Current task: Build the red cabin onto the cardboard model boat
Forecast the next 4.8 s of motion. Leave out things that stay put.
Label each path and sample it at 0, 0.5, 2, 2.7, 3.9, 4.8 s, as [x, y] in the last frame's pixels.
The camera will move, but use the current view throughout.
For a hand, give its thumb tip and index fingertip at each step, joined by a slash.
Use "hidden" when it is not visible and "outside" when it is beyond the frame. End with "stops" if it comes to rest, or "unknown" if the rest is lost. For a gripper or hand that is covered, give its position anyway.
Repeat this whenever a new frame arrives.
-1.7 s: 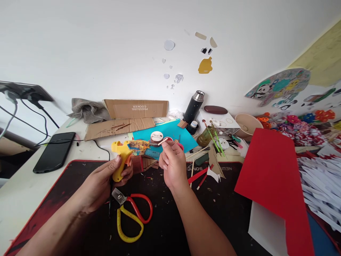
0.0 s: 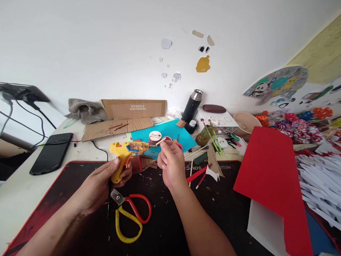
yellow hot glue gun: [124, 151] [122, 150] [120, 150] hidden [101, 156] [102, 155]
short pale wooden stick: [160, 142] [161, 142] [160, 141] [150, 148] [139, 159] [139, 159]
left hand: [123, 158]/[124, 174] [123, 159]/[126, 166] [121, 155]/[125, 167] unknown
right hand: [161, 140]/[162, 145] [161, 140]/[162, 145] [161, 140]/[162, 145] [150, 147]/[153, 151] [140, 162]/[140, 163] [141, 161]/[140, 162]

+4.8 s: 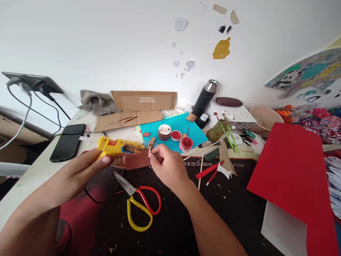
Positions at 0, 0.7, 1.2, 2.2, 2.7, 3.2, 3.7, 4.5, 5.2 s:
yellow hot glue gun: [114, 147] [114, 146] [74, 143] hidden hidden [86, 173] stops
short pale wooden stick: [149, 152] [150, 151] [150, 152] [159, 174] [187, 172] [154, 172] [149, 157] stops
cardboard model boat with red cabin: [136, 161] [136, 161] [136, 161] [136, 161] [139, 158] [141, 151] [141, 152] [144, 152] [145, 152]
left hand: [112, 158]/[114, 163] [112, 157]/[117, 158] [77, 155]/[70, 165] [132, 171]/[132, 141] [134, 168]/[139, 146] [141, 156]/[140, 141] [144, 161]/[140, 143] [148, 163]/[141, 145] [149, 164]/[140, 145]
right hand: [151, 154]/[150, 155] [152, 154]/[152, 156] [149, 152]/[152, 156] [158, 174]/[163, 175] [187, 172]/[190, 174] [152, 173]/[158, 175] [147, 159]/[152, 162] [151, 159]/[154, 162] [152, 157]/[155, 161]

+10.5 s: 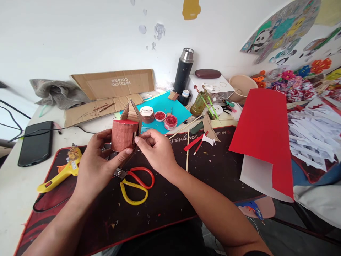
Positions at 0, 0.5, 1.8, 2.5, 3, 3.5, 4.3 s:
short pale wooden stick: [133, 138] [127, 135] [127, 136] [128, 136] [125, 139] [127, 145] [126, 145]
cardboard model boat with red cabin: [126, 134] [127, 138] [129, 140] [129, 140] [126, 143] [126, 148] [127, 149]
left hand: [133, 147]/[118, 132] [120, 140]/[125, 131] [120, 140]/[129, 134] [119, 139]/[128, 135] [111, 136]/[120, 154] [114, 140]/[121, 157] [116, 143]/[130, 144]
right hand: [135, 138]/[139, 142] [141, 133]/[146, 139] [136, 140]/[129, 139] [135, 143]/[127, 145] [142, 137]/[136, 139] [144, 139]/[136, 140] [137, 148]/[129, 146]

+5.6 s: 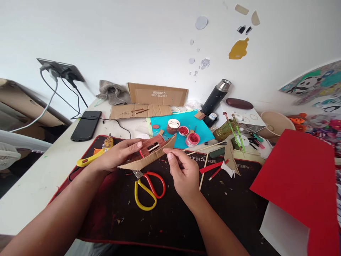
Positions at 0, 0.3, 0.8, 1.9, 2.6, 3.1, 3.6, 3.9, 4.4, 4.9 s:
short pale wooden stick: [154, 148] [154, 147] [156, 149] [156, 149] [156, 149] [155, 149] [156, 149] [157, 150] [154, 146] [149, 136]
cardboard model boat with red cabin: [152, 151] [153, 150] [154, 151] [154, 151] [154, 151] [154, 151] [155, 151] [155, 151] [153, 148] [148, 140]
left hand: [146, 143]/[153, 149] [147, 143]/[155, 146] [149, 146]/[156, 144] [149, 147]/[155, 144] [150, 147]/[156, 144] [149, 146]/[156, 145] [151, 146]/[157, 144] [151, 147]/[158, 144] [147, 142]/[153, 141] [142, 134]/[151, 132]
right hand: [169, 154]/[161, 151] [166, 156]/[157, 154] [157, 160]/[148, 156] [157, 160]/[148, 156] [157, 160]/[148, 156] [158, 160]/[149, 157] [158, 159]/[149, 156] [159, 158]/[151, 155] [182, 145]/[178, 149] [154, 151]/[148, 153]

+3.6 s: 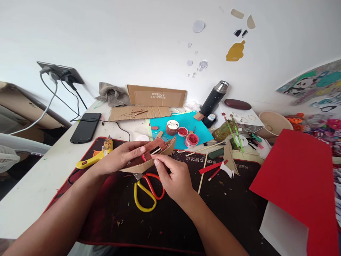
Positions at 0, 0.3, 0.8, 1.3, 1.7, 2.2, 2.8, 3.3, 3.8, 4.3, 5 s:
short pale wooden stick: [156, 151] [156, 151] [153, 147] [148, 138] [148, 137] [149, 136] [150, 137] [148, 135] [156, 141] hidden hidden
cardboard model boat with red cabin: [154, 152] [154, 153] [152, 150] [148, 141] [147, 140] [148, 140] [149, 140] [147, 139] [152, 141] [156, 144] [151, 144]
left hand: [150, 148]/[157, 145] [151, 148]/[158, 145] [147, 143]/[153, 142] [141, 135]/[150, 134] [141, 135]/[149, 133] [140, 136]/[148, 133] [141, 137]/[148, 131] [140, 136]/[146, 132] [150, 145]/[150, 131] [142, 140]/[150, 134] [147, 142]/[154, 138]
right hand: [157, 160]/[149, 157] [159, 159]/[150, 156] [181, 146]/[177, 150] [154, 153]/[147, 154] [149, 158]/[142, 145] [147, 159]/[144, 145] [146, 159]/[145, 143] [149, 160]/[142, 152] [162, 144]/[158, 139] [168, 143]/[165, 155] [177, 145]/[165, 143]

